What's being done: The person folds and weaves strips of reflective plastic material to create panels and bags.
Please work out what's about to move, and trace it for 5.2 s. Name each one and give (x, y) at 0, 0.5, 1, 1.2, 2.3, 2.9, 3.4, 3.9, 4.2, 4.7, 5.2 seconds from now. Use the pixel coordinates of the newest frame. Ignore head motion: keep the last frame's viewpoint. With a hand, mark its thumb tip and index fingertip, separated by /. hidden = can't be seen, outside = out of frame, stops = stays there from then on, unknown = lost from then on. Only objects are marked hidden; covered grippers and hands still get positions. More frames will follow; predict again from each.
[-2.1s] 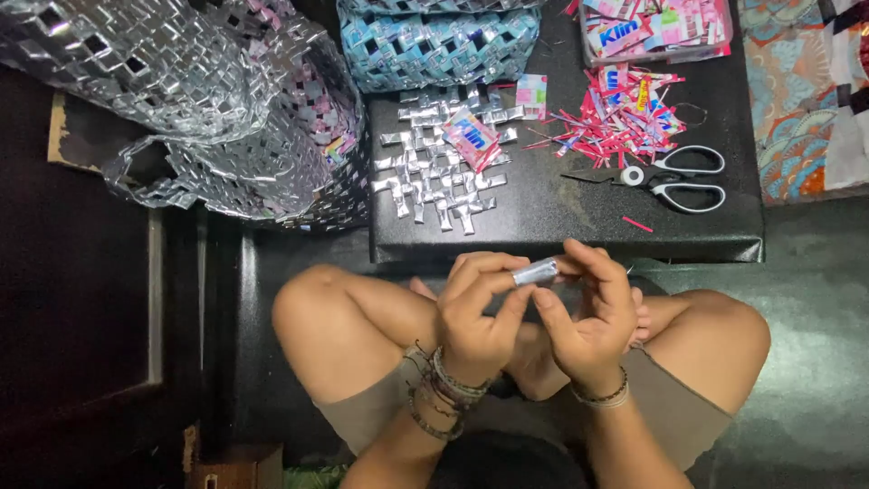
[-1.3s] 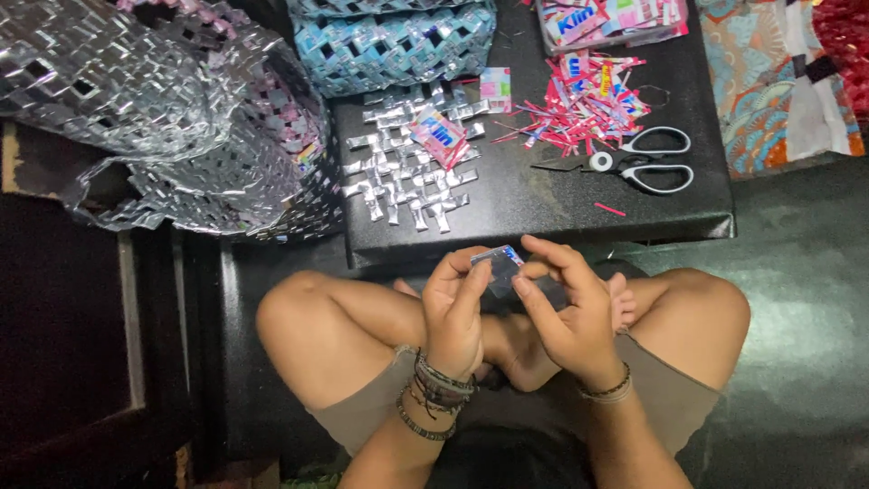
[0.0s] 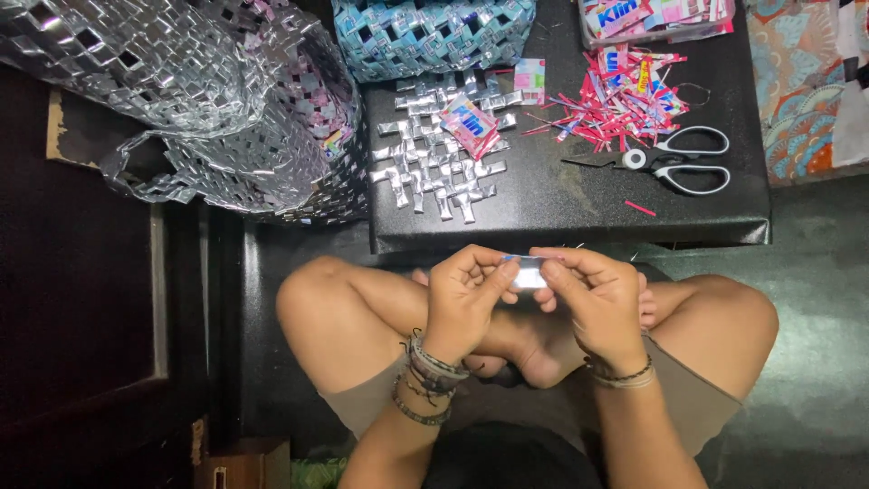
folded silver foil wrapper strip: (530, 272) (532, 291) (528, 280) (536, 279) (547, 265) (557, 262) (542, 252) (535, 249) (529, 244) (525, 250) (505, 257)
left hand: (516, 265)/(515, 261) (505, 281)/(510, 278) (528, 281)/(532, 275) (527, 278)/(532, 273) (541, 253)/(546, 260) (524, 249)/(544, 267) (521, 243)/(540, 259) (507, 241)/(528, 255) (505, 235)/(526, 248) (497, 235)/(517, 246) (484, 242)/(498, 252)
right hand: (546, 266)/(538, 252) (552, 288)/(539, 285) (558, 287)/(545, 289) (554, 286)/(549, 253) (578, 248)/(562, 273) (564, 248)/(561, 276) (566, 238)/(559, 266) (564, 236)/(552, 259) (534, 234)/(531, 247) (550, 237)/(535, 253) (513, 263)/(510, 230)

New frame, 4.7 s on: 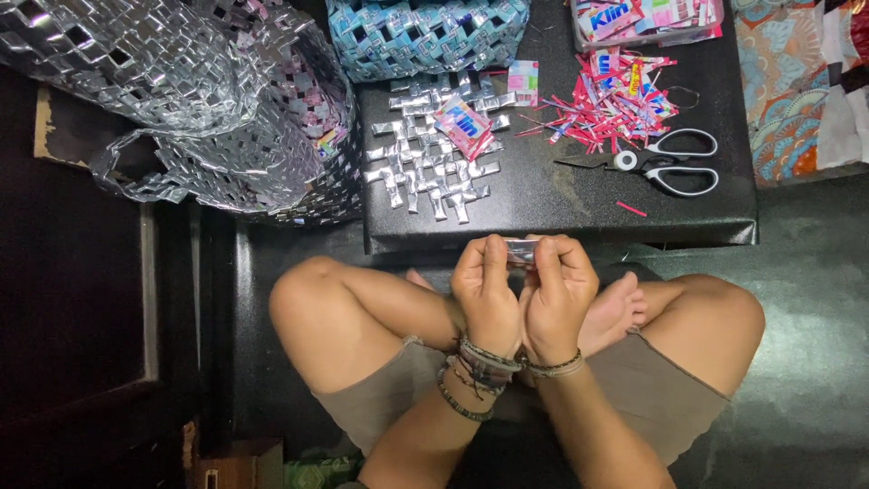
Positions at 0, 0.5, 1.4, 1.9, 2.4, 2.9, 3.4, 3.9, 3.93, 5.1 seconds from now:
folded silver foil wrapper strip: (521, 251) (502, 258) (508, 249) (505, 252) (504, 267) (550, 279) (543, 289) (545, 296) (545, 298) (559, 329)
left hand: (494, 236)/(514, 247) (481, 243)/(495, 253) (499, 248)/(505, 255) (507, 245)/(512, 257) (487, 238)/(498, 241) (521, 260)/(527, 261) (512, 272)/(531, 270) (533, 268)/(541, 275) (532, 269)/(540, 275) (544, 340)/(549, 317)
right hand: (547, 238)/(532, 254) (510, 264)/(507, 231) (519, 259)/(531, 224) (519, 254)/(522, 255) (515, 297)/(524, 294) (565, 270)/(577, 247) (566, 279)/(567, 275) (564, 275)/(558, 279) (563, 276)/(558, 280) (540, 328)/(565, 318)

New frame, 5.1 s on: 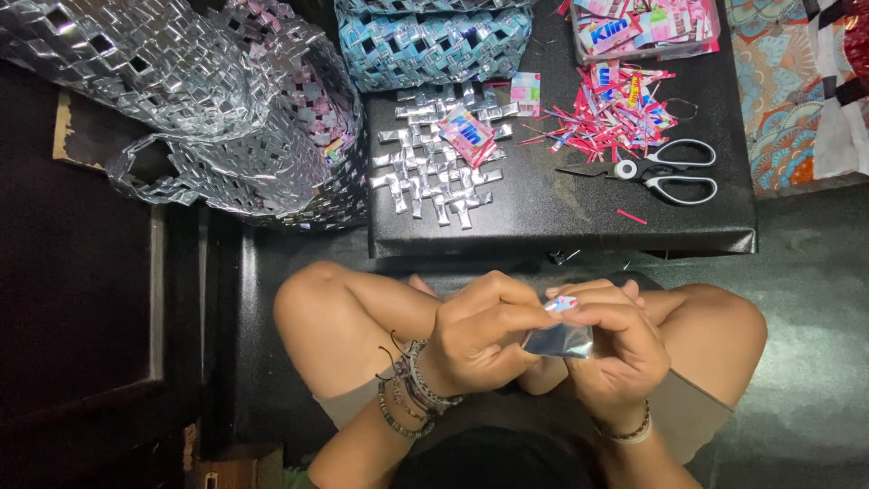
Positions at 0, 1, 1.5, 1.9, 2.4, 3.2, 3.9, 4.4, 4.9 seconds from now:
folded silver foil wrapper strip: (559, 330) (547, 325) (540, 282) (540, 268) (545, 273) (553, 279) (482, 257) (485, 253) (483, 249)
left hand: (545, 340)/(550, 318) (532, 330)/(514, 322) (532, 284)/(531, 276) (541, 274)/(543, 266) (543, 270)/(549, 274) (536, 270)/(544, 281) (463, 246)/(475, 251) (466, 240)/(478, 246) (466, 236)/(477, 245)
right hand: (541, 329)/(566, 319) (570, 335)/(578, 344) (554, 289)/(561, 291) (551, 270)/(568, 238) (554, 273)/(550, 277) (575, 271)/(561, 280) unknown

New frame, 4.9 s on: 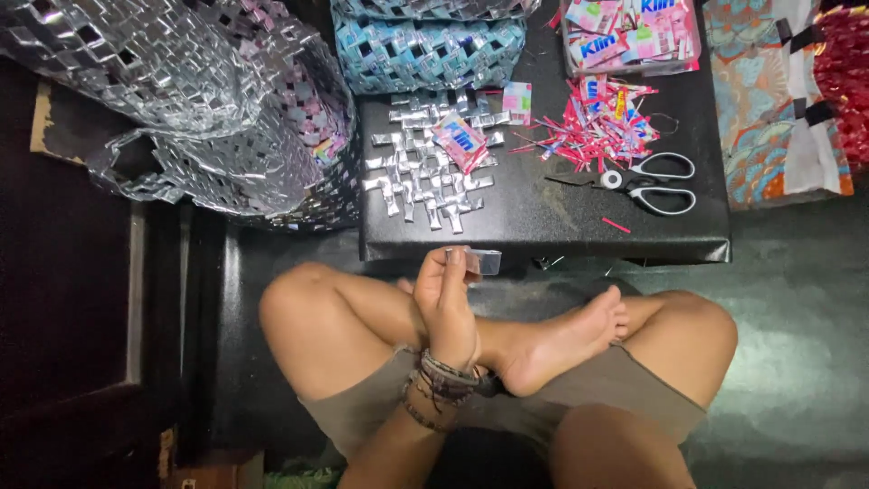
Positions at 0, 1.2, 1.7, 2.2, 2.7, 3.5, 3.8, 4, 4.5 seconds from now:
folded silver foil wrapper strip: (474, 262) (481, 264) (479, 262) (512, 266) (531, 270) (526, 266) (545, 272) (533, 277) (534, 282)
left hand: (457, 249)/(467, 258) (463, 254)/(474, 260) (460, 250)/(473, 260) (490, 252)/(502, 265) (521, 267)/(526, 276) (533, 275)/(528, 269) (539, 301)/(543, 281) (524, 285)/(521, 258) (524, 282)/(533, 285)
right hand: outside (569, 97)/(580, 45) (769, 355)/(824, 240) (531, 272)/(537, 242) (543, 264)/(534, 279) (525, 286)/(539, 261) (556, 284)/(564, 261) (548, 285)/(555, 266) (537, 282)/(543, 282)

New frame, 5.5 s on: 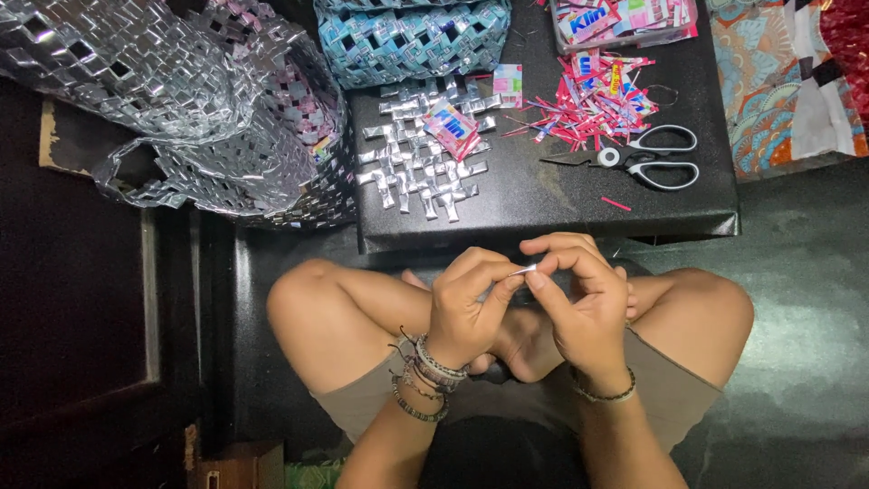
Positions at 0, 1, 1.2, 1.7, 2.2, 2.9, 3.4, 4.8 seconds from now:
folded silver foil wrapper strip: (525, 270) (512, 269) (518, 272) (522, 276) (523, 268) (516, 261) (525, 268) (534, 294)
left hand: (517, 271)/(528, 275) (514, 268)/(516, 267) (516, 264)/(518, 268) (491, 259)/(523, 267) (509, 264)/(512, 270) (490, 257)/(495, 252) (523, 279)/(521, 272) (513, 292)/(520, 284)
right hand: (526, 271)/(534, 280) (520, 280)/(522, 288) (518, 279)/(519, 286) (530, 276)/(530, 285) (536, 273)/(535, 279) (546, 264)/(541, 254) (543, 275)/(556, 266) (559, 290)/(546, 281)

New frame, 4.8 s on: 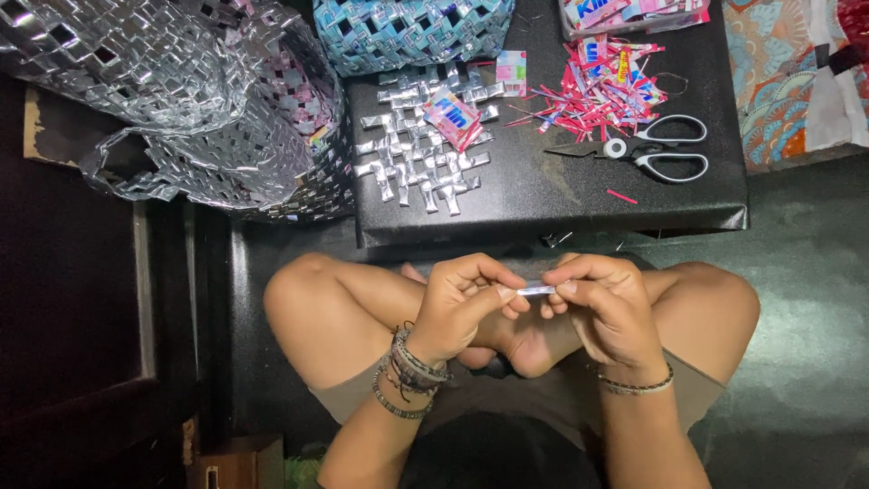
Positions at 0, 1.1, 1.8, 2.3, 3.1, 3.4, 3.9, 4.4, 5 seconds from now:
folded silver foil wrapper strip: (535, 291) (532, 295) (541, 302) (546, 286) (530, 270) (531, 254) stops
left hand: (513, 289)/(520, 281) (491, 300)/(509, 297) (530, 293)/(518, 331) (529, 285)/(513, 319) (509, 262)/(516, 305) (521, 250)/(528, 247) (514, 233)/(531, 260) (511, 235)/(543, 241) (540, 247)/(534, 226)
right hand: (560, 286)/(547, 277) (565, 294)/(559, 301) (561, 294)/(556, 303) (568, 280)/(548, 264) (545, 245)/(539, 263) (556, 231)/(548, 247) (545, 237)/(544, 250) (561, 233)/(554, 248) (558, 230)/(554, 247)

